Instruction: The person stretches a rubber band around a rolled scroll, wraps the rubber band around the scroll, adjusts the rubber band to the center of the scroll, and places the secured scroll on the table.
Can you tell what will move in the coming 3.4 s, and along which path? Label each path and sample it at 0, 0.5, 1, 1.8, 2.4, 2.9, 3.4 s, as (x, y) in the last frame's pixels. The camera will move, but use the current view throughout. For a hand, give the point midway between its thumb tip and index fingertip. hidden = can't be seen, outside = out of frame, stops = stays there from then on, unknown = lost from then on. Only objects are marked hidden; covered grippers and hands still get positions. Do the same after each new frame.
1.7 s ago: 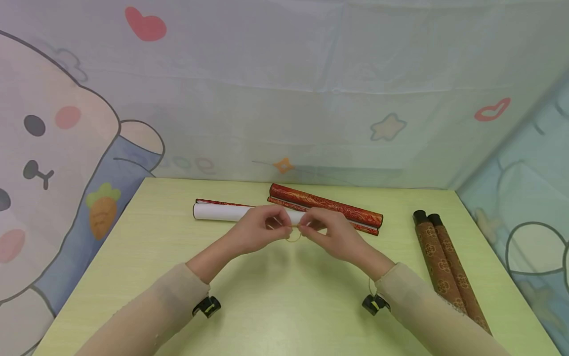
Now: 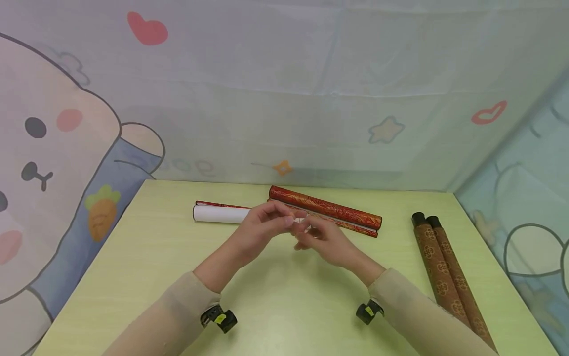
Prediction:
thin yellow rubber band: (295, 226) (293, 220) (291, 213) (279, 209) (266, 210) (264, 211) (261, 213)
left hand: (290, 218) (293, 212) (294, 207) (284, 201) (281, 203) (280, 208) (276, 208)
right hand: (294, 231) (289, 228) (286, 227) (284, 229) (305, 222) (315, 208) (317, 205)

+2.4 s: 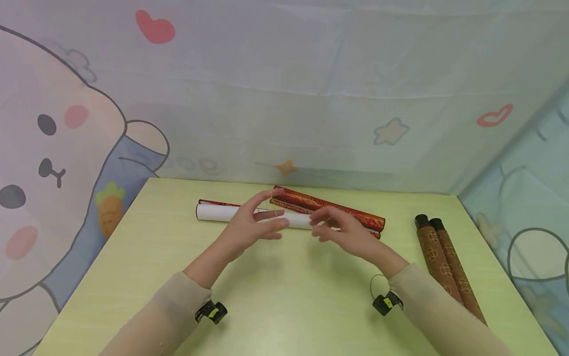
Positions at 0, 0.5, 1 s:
right hand: (308, 222) (318, 208) (320, 206)

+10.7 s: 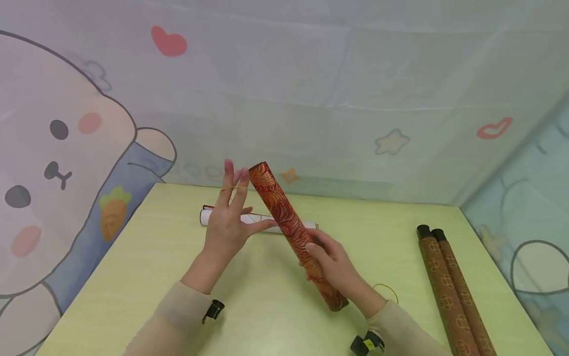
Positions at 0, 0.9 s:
red and gold patterned scroll: (295, 232) (303, 241)

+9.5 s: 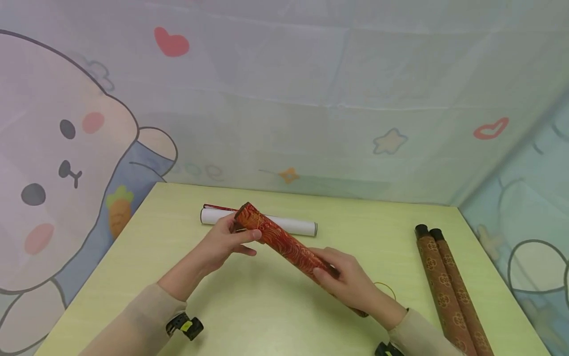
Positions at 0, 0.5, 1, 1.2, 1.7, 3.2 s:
red and gold patterned scroll: (300, 256) (302, 251) (305, 247) (308, 245) (313, 236) (317, 230)
thin yellow rubber band: (252, 220) (253, 216) (255, 216) (258, 216) (264, 210) (268, 206)
left hand: (261, 225) (259, 219) (255, 215) (253, 215) (253, 216) (265, 207)
right hand: (306, 256) (306, 250) (310, 245) (313, 244) (317, 236) (316, 230)

